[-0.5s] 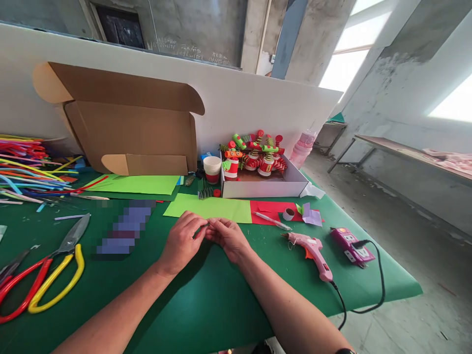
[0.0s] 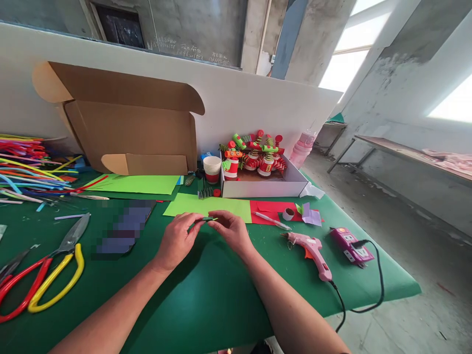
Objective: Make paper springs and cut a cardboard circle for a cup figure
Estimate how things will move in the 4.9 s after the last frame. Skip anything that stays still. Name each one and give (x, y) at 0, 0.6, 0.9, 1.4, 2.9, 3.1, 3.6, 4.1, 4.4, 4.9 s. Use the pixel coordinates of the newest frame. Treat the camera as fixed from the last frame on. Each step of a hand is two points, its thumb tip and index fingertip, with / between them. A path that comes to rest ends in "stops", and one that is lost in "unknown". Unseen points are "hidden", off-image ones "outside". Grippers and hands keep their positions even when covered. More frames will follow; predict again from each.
left hand: (203, 220)/(205, 221) (202, 222)/(206, 228) (205, 224)/(206, 231) (206, 223)/(207, 226) (211, 224)/(211, 221) (209, 226)/(214, 215) (209, 227)/(215, 222) (210, 228)/(216, 222) (209, 226)/(213, 216) (210, 228)/(218, 220)
right hand: (207, 222)/(207, 216) (210, 224)/(206, 220) (208, 227)/(204, 225) (209, 226)/(208, 226) (211, 216)/(206, 218) (209, 223)/(207, 220) (208, 225)/(205, 228) (208, 225)/(204, 228) (213, 221)/(209, 224) (208, 227)/(203, 229)

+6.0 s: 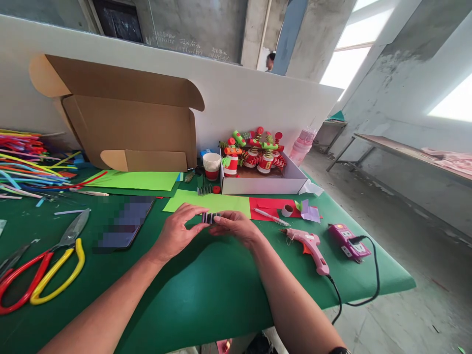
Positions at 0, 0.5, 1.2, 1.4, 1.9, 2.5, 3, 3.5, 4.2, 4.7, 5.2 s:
left hand: (207, 219)/(209, 211) (211, 225)/(216, 216) (206, 220)/(209, 213) (209, 223)/(213, 213) (211, 223)/(216, 216) (209, 221)/(210, 212) (211, 228)/(216, 219) (209, 221)/(208, 227) (210, 220)/(206, 227) stops
right hand: (214, 218)/(211, 220) (209, 223)/(206, 222) (215, 221)/(211, 217) (212, 221)/(208, 221) (207, 223)/(203, 223) (215, 218)/(210, 219) (207, 225)/(203, 228) (204, 218)/(208, 230) (208, 222)/(214, 233) (209, 221)/(211, 228) (207, 221)/(213, 229)

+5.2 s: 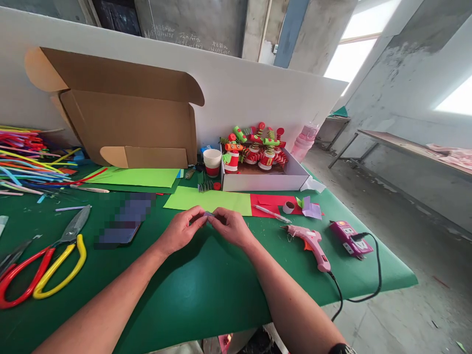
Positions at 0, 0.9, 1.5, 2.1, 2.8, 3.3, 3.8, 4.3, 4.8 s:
left hand: (209, 216)/(204, 224) (211, 217)/(203, 226) (210, 216)/(201, 227) (207, 212)/(201, 227) (209, 215)/(200, 228) (208, 211)/(202, 227) (208, 211)/(210, 220) (211, 215)/(206, 210) (208, 223)/(214, 217)
right hand: (208, 218)/(214, 226) (206, 222)/(213, 223) (208, 212)/(212, 227) (204, 212)/(209, 227) (205, 213)/(209, 229) (211, 208)/(209, 221) (205, 220)/(201, 212) (201, 227)/(201, 212) (205, 216)/(204, 217)

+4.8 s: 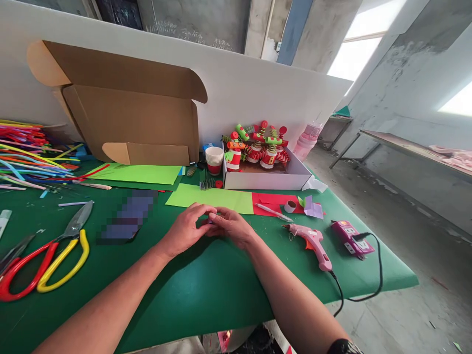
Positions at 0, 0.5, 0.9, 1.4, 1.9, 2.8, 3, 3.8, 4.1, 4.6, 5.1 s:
left hand: (210, 221)/(216, 215) (212, 219)/(214, 213) (214, 218)/(212, 210) (215, 218)/(215, 213) (214, 221)/(219, 215) (212, 223)/(220, 218) (213, 224)/(219, 220) (211, 215)/(214, 210) (213, 222)/(221, 214) (211, 216)/(214, 207) (214, 218)/(212, 205)

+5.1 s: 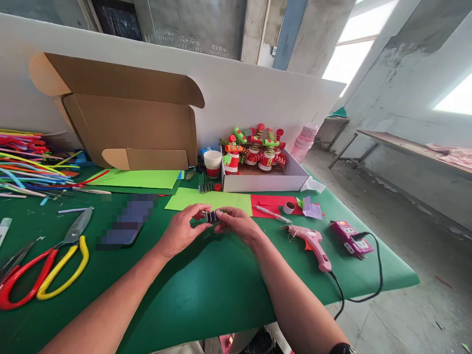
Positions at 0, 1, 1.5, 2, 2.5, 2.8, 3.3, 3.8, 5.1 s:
purple and black folded paper spring: (210, 216) (189, 198) (190, 179) (195, 184) (188, 182) (188, 179) (209, 209) (202, 208) (192, 183)
left hand: (213, 220)/(211, 208) (191, 200)/(187, 197) (191, 182)/(188, 180) (187, 198)/(187, 197) (191, 185)/(188, 181) (192, 182)/(189, 179) (209, 212)/(211, 206) (202, 211)/(197, 204) (184, 260)/(189, 252)
right hand: (212, 211)/(213, 215) (208, 213)/(208, 221) (211, 218)/(207, 225) (211, 218)/(206, 224) (211, 219)/(208, 224) (213, 211)/(210, 216) (214, 210)/(211, 207) (216, 208)/(215, 206) (213, 208)/(212, 220)

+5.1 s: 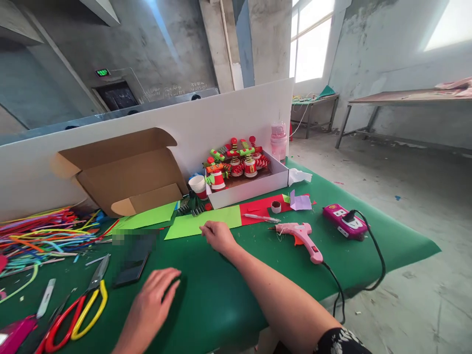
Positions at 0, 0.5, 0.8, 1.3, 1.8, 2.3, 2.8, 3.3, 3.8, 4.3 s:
brown cardboard strip with rounded tab: (147, 200) (147, 200) (147, 200) (147, 200) (147, 200) (147, 200) (137, 202) (120, 206) (211, 213) (211, 213)
left hand: (177, 281)/(183, 273) (182, 314)/(189, 308) (179, 314)/(188, 314) (179, 313)/(188, 310) (182, 313)/(190, 311) (111, 217)/(111, 219) unknown
right hand: (200, 227)/(201, 238) (219, 228)/(223, 243) (228, 250)/(235, 260) (221, 237)/(230, 252) (205, 241)/(213, 254) (187, 249)/(200, 261) (190, 242)/(203, 253) (200, 231)/(205, 241) (217, 213)/(224, 215) (235, 204)/(224, 211)

